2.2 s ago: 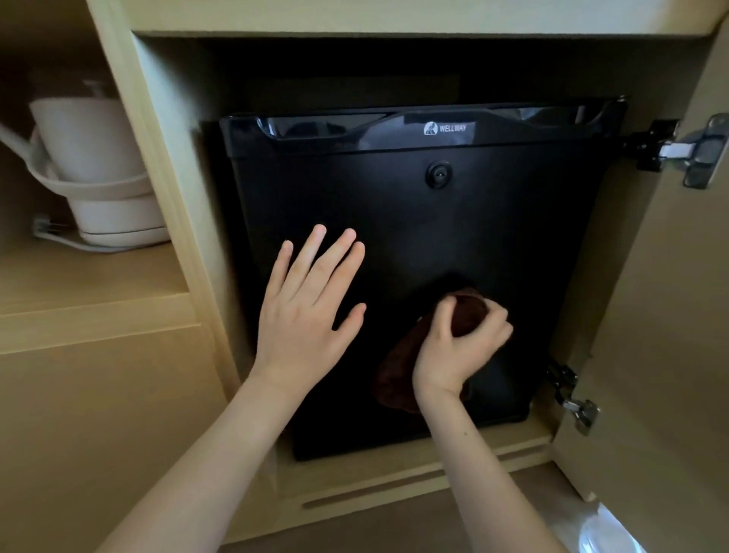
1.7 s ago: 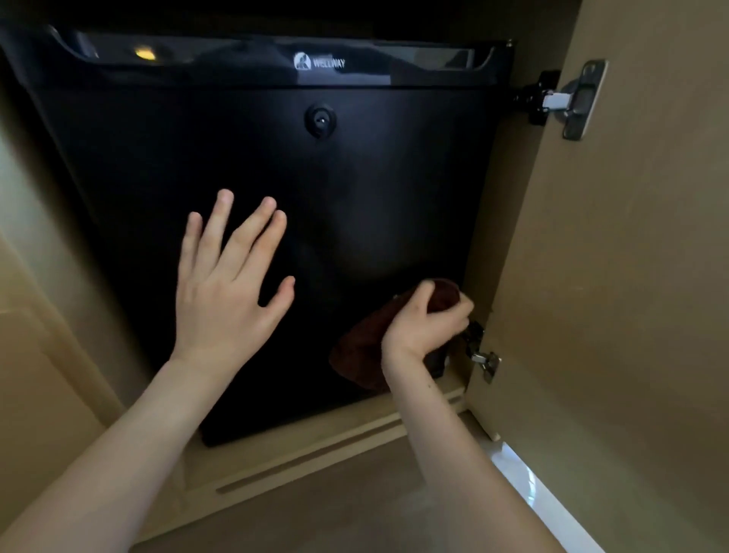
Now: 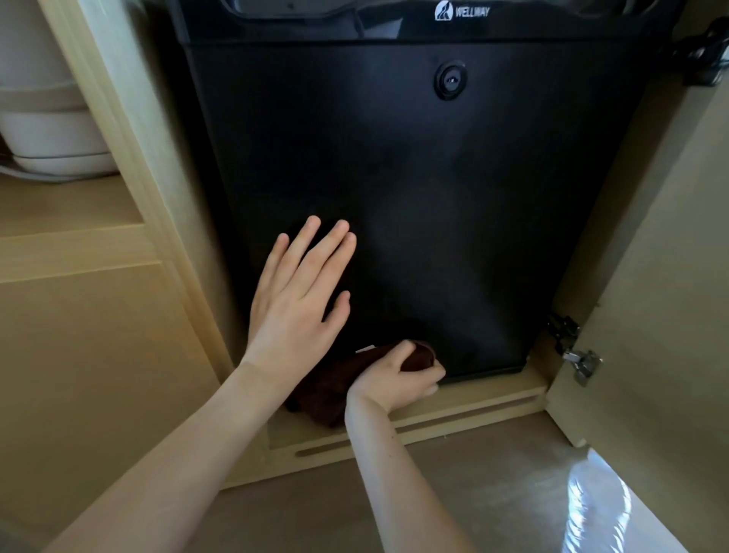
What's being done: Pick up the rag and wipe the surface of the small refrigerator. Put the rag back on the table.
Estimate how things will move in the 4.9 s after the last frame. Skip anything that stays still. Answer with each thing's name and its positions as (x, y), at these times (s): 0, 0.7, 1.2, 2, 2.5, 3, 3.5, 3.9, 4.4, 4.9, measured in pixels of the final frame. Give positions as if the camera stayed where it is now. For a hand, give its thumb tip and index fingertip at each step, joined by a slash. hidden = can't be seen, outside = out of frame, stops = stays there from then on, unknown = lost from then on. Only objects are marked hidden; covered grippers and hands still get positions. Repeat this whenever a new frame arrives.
dark brown rag: (345, 380) (465, 340) (401, 342) (380, 341) (412, 421) hidden hidden hidden hidden hidden
left hand: (341, 282)/(343, 227) (359, 277)/(360, 223) (340, 264)/(338, 208) (318, 265)/(317, 209) (337, 400)/(327, 365) unknown
right hand: (409, 341)/(419, 348) (537, 295)/(545, 304) (454, 294)/(471, 300) (425, 288)/(444, 294) (423, 362)/(438, 356) unknown

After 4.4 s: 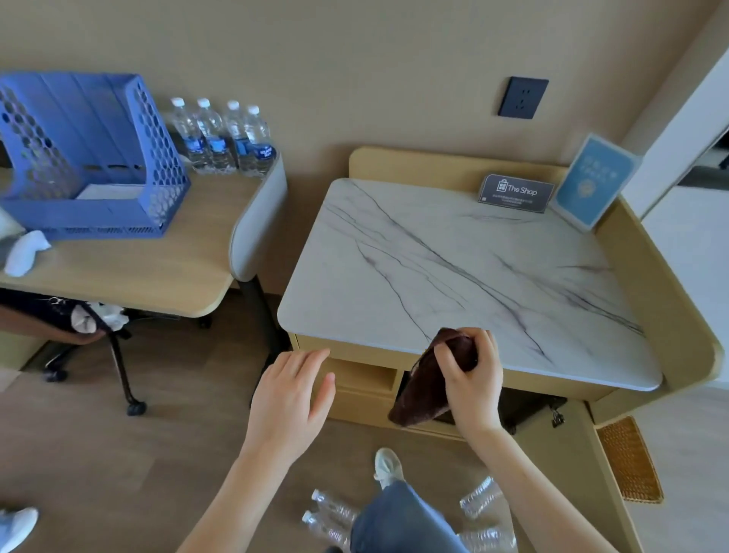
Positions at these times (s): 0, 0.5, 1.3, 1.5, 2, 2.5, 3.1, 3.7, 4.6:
dark brown rag: (428, 380) (394, 285) (388, 283) (382, 285) (375, 275) (374, 277) (361, 214) (366, 195) (366, 195)
left hand: (326, 374)/(324, 358) (347, 273)/(343, 271) (346, 262)/(345, 259) (343, 258)/(344, 260) (336, 255)/(340, 252) (329, 251)/(332, 246) (320, 232)/(321, 223) (317, 214)/(317, 209) (360, 263)/(355, 262)
right hand: (439, 348)/(449, 344) (387, 252)/(393, 247) (407, 257)/(405, 260) (386, 269)/(396, 277) (366, 263)/(380, 262) (354, 285)/(361, 268) (350, 217)/(352, 205) (360, 200)/(362, 196) (409, 278)/(415, 274)

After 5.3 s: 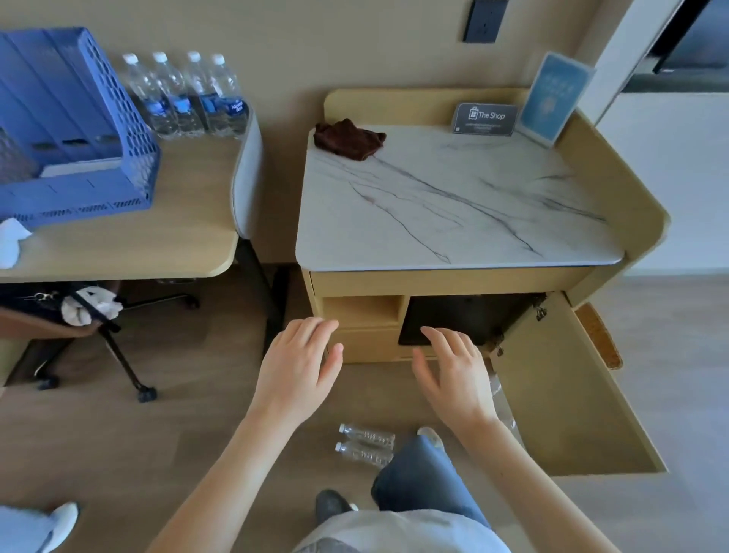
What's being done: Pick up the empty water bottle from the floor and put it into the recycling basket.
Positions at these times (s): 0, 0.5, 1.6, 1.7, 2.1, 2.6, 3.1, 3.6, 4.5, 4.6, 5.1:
empty clear plastic bottle: (364, 454) (364, 454) (364, 454) (364, 454) (364, 454) (364, 454) (364, 452) (356, 445) (355, 502) (363, 498) outside
empty clear plastic bottle: (368, 436) (368, 436) (368, 436) (368, 436) (368, 436) (368, 436) (373, 439) (380, 433) (492, 466) (511, 479) outside
left hand: (335, 344)/(332, 331) (431, 499)/(416, 474) (371, 468)/(367, 456) (367, 464)/(364, 456) (356, 463)/(353, 456) (366, 463)/(355, 461) (374, 455)/(361, 456) (367, 456)/(355, 447) outside/(356, 516) outside/(361, 513) outside
right hand: (420, 351)/(424, 335) (516, 496)/(518, 478) (419, 452)/(420, 438) (413, 452)/(414, 439) (404, 447)/(405, 438) (372, 439)/(371, 424) (376, 450)/(378, 436) (379, 449)/(386, 436) (468, 520)/(508, 483) (480, 530)/(526, 497) outside

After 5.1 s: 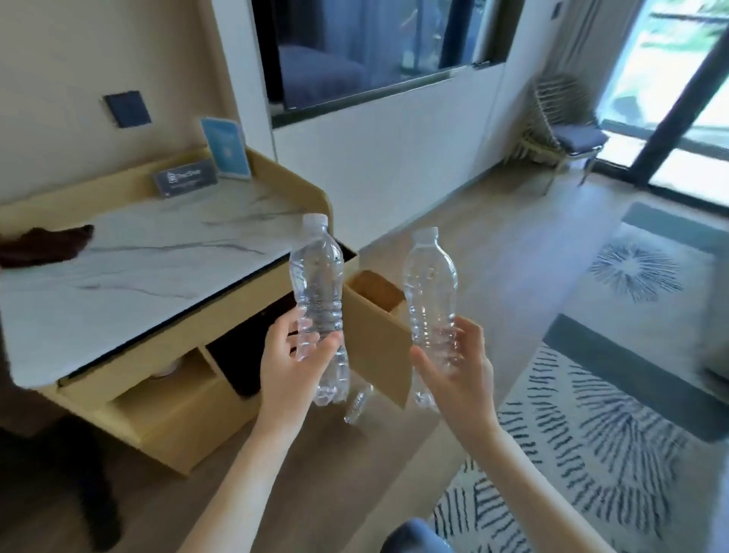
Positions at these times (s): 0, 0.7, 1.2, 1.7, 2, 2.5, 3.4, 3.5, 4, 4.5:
empty clear plastic bottle: (321, 308) (629, 267) (612, 197) (577, 141) (535, 125) (457, 161) (361, 217) (359, 228) (352, 271) (350, 307)
empty clear plastic bottle: (432, 316) (716, 317) (679, 219) (623, 142) (568, 115) (474, 138) (375, 200) (371, 211) (364, 258) (360, 296)
left hand: (340, 336)/(312, 308) (630, 292)/(604, 269) (616, 216)/(600, 206) (581, 152)/(565, 153) (540, 135)/(524, 134) (462, 168)/(448, 171) (369, 221)/(356, 225) (367, 231)/(356, 235) (358, 271)/(348, 278) (355, 307)/(345, 311)
right hand: (412, 350)/(445, 321) (673, 335)/(712, 335) (651, 234)/(679, 235) (606, 159)/(622, 156) (559, 135)/(564, 127) (473, 156)/(471, 146) (378, 210)/(378, 206) (375, 220)/(374, 217) (368, 266)/(368, 260) (363, 302)/(362, 298)

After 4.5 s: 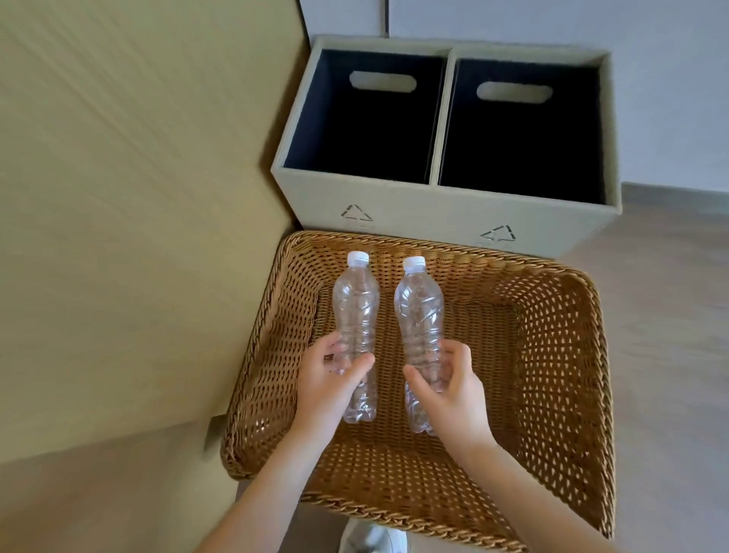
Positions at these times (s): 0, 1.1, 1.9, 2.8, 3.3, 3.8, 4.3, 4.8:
empty clear plastic bottle: (420, 342) (377, 345) (383, 339) stops
left hand: (371, 353)/(343, 329) (352, 352)/(329, 330) (399, 373)/(386, 354) unknown
right hand: (404, 370)/(433, 345) (356, 361)/(397, 330) (489, 368)/(497, 339) unknown

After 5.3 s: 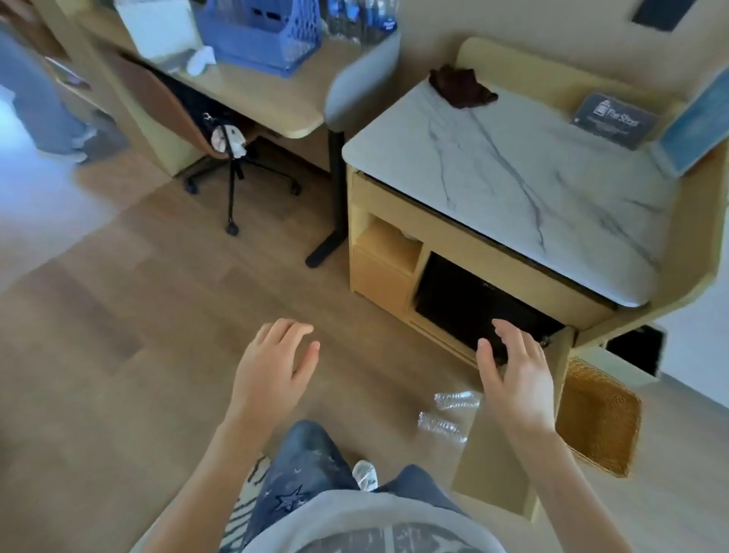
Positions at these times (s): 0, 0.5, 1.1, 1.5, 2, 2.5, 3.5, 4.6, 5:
empty clear plastic bottle: (458, 400) (458, 400) (458, 400) (458, 400) (458, 400) (458, 400) (449, 400) (518, 310) (580, 260)
empty clear plastic bottle: (441, 428) (441, 428) (441, 428) (441, 428) (441, 428) (441, 428) (440, 416) (514, 342) (564, 313)
left hand: (312, 344)/(308, 336) (392, 237)/(396, 235) (472, 293)/(475, 296) (486, 358)/(493, 357) (458, 398)/(463, 394) (455, 405)/(458, 392) (442, 400)/(444, 391) (498, 309)/(505, 302) (543, 251)/(559, 256)
right hand: (485, 342)/(495, 323) (503, 314)/(523, 321) (504, 364)/(521, 372) (489, 392)/(500, 404) (455, 418)/(464, 433) (447, 421)/(451, 442) (441, 409)/(442, 425) (508, 333)/(515, 354) (554, 302)/(581, 338)

